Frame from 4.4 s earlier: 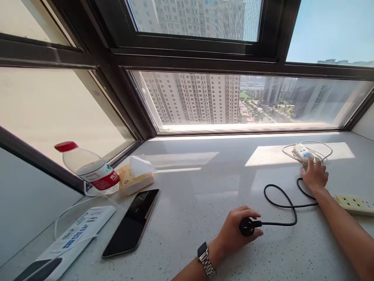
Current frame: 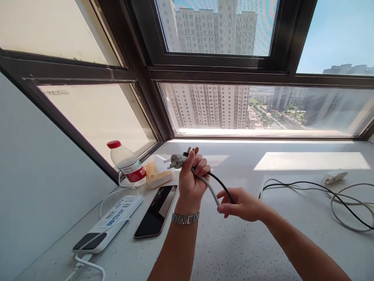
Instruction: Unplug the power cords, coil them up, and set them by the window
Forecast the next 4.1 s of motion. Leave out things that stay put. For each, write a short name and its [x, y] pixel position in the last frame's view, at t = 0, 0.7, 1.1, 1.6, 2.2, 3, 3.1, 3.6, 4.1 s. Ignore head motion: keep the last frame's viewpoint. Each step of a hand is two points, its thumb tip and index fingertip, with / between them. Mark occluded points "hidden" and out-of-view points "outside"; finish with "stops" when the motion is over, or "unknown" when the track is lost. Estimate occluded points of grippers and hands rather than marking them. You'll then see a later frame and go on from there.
cream power strip with black cord: [304, 183] [297, 181] [299, 182] [299, 181] [298, 179] [299, 178] [298, 178] [299, 194] [356, 222]
white power strip with gray cord: [335, 177] [325, 174] [325, 173] stops
left hand: [191, 147]/[195, 149] [181, 144]/[181, 147] [169, 142]/[185, 143] [163, 144]/[189, 140] [171, 148]/[196, 150] [205, 149]/[213, 153] [200, 146]/[204, 158] [101, 159]/[124, 170] [106, 156]/[127, 174]
right hand: [216, 211]/[217, 202] [223, 187]/[223, 202] [218, 196]/[221, 210] [220, 194]/[230, 206] [233, 175]/[235, 186] [231, 179]/[239, 183] [234, 177]/[242, 183] [242, 202]/[252, 201] [264, 181]/[267, 174]

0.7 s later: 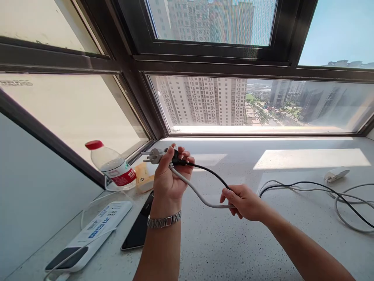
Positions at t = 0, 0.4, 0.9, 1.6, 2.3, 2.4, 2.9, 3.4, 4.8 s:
cream power strip with black cord: [304, 183] [307, 185] [307, 184] [305, 181] [305, 179] [305, 179] [307, 198] outside outside
left hand: [173, 144]/[173, 147] [158, 142]/[177, 143] [150, 145]/[182, 139] [161, 149]/[191, 150] [201, 148]/[210, 153] [195, 146]/[200, 158] [68, 166]/[99, 178] [73, 162]/[101, 185] unknown
right hand: [222, 190]/[222, 206] [217, 202]/[220, 216] [218, 199]/[230, 211] [233, 176]/[235, 188] [231, 180]/[238, 184] [234, 178]/[242, 184] [242, 206]/[253, 203] [265, 181]/[268, 173] [254, 183]/[269, 189]

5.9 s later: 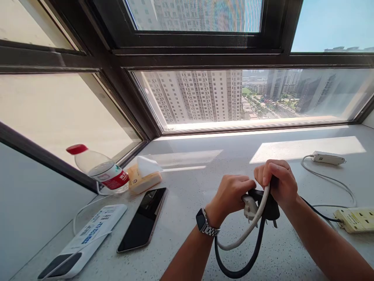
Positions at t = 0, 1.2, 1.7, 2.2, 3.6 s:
cream power strip with black cord: [355, 220] [354, 221] [353, 220] [354, 220] [328, 219]
left hand: [253, 191]/[250, 197] [266, 192]/[261, 199] [268, 195]/[263, 203] [242, 167]/[244, 173] [231, 156]/[224, 160]
right hand: [264, 166]/[266, 188] [261, 163]/[266, 188] [262, 163]/[267, 186] [254, 155]/[234, 161] [230, 174]/[241, 189]

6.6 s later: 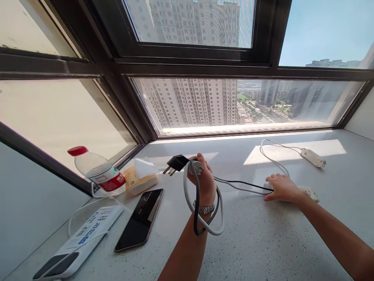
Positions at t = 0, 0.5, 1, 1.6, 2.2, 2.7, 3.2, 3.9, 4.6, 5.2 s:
cream power strip with black cord: [301, 194] [285, 200] [291, 202] [244, 208] [245, 212] [250, 192] [278, 203] [265, 211] [269, 213] [272, 210]
white power strip with gray cord: [313, 158] [309, 158] [307, 157] [307, 158] [307, 158] [309, 159] [303, 161] stops
left hand: [202, 152]/[201, 162] [158, 157]/[160, 168] [188, 152]/[187, 161] [221, 161]/[222, 164] [252, 168]/[247, 171] [219, 152]/[211, 158] [164, 151]/[168, 159] [196, 159]/[191, 151] [221, 169]/[222, 170] [235, 174]/[233, 177]
right hand: [263, 199]/[265, 184] [249, 193]/[251, 197] [242, 224]/[251, 220] [250, 216]/[258, 218] [260, 197]/[261, 203] [254, 207]/[261, 190] [229, 231]/[226, 200] [231, 185]/[240, 191] [235, 180]/[241, 155] [234, 178]/[236, 166]

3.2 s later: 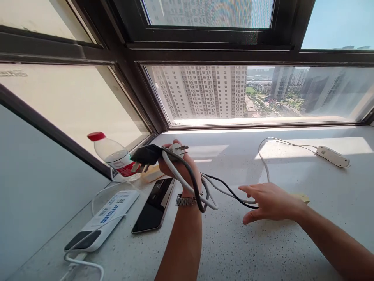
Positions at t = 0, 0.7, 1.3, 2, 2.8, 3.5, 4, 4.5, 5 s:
cream power strip with black cord: [298, 201] [283, 208] [285, 211] [291, 208] [288, 209] [296, 204] [294, 199] [284, 207] [295, 219]
left hand: [176, 139]/[181, 147] [208, 149]/[202, 141] [234, 161]/[234, 162] [249, 167]/[245, 170] [233, 147]/[227, 152] [216, 143]/[207, 147] [165, 135]/[159, 159] [219, 148]/[211, 159] [255, 171]/[254, 176]
right hand: [242, 225]/[237, 193] [247, 178]/[254, 185] [251, 173]/[257, 147] [249, 171]/[250, 159] [250, 176]/[248, 178] [239, 188]/[238, 195] [256, 220]/[253, 201] [269, 221]/[262, 208] [282, 235]/[271, 222]

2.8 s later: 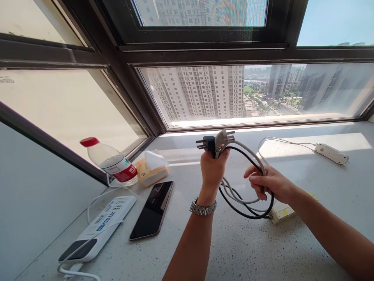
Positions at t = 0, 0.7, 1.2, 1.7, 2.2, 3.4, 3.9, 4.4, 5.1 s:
cream power strip with black cord: [288, 211] [295, 206] [293, 199] [284, 208] [295, 221] [264, 202] hidden hidden [251, 191]
white power strip with gray cord: [332, 154] [331, 154] [331, 155] [332, 154] [334, 153] [333, 153] outside [344, 180] [270, 175]
left hand: [230, 148]/[224, 154] [212, 145]/[203, 149] [159, 139]/[154, 164] [215, 150]/[208, 162] [253, 172]/[253, 178] [175, 133]/[156, 145] unknown
right hand: [248, 178]/[246, 180] [238, 191]/[237, 197] [257, 222]/[253, 202] [269, 223]/[262, 209] [282, 238]/[272, 223] [279, 176]/[285, 180] [339, 180]/[356, 187] [338, 160]/[336, 162] [274, 107]/[264, 120]

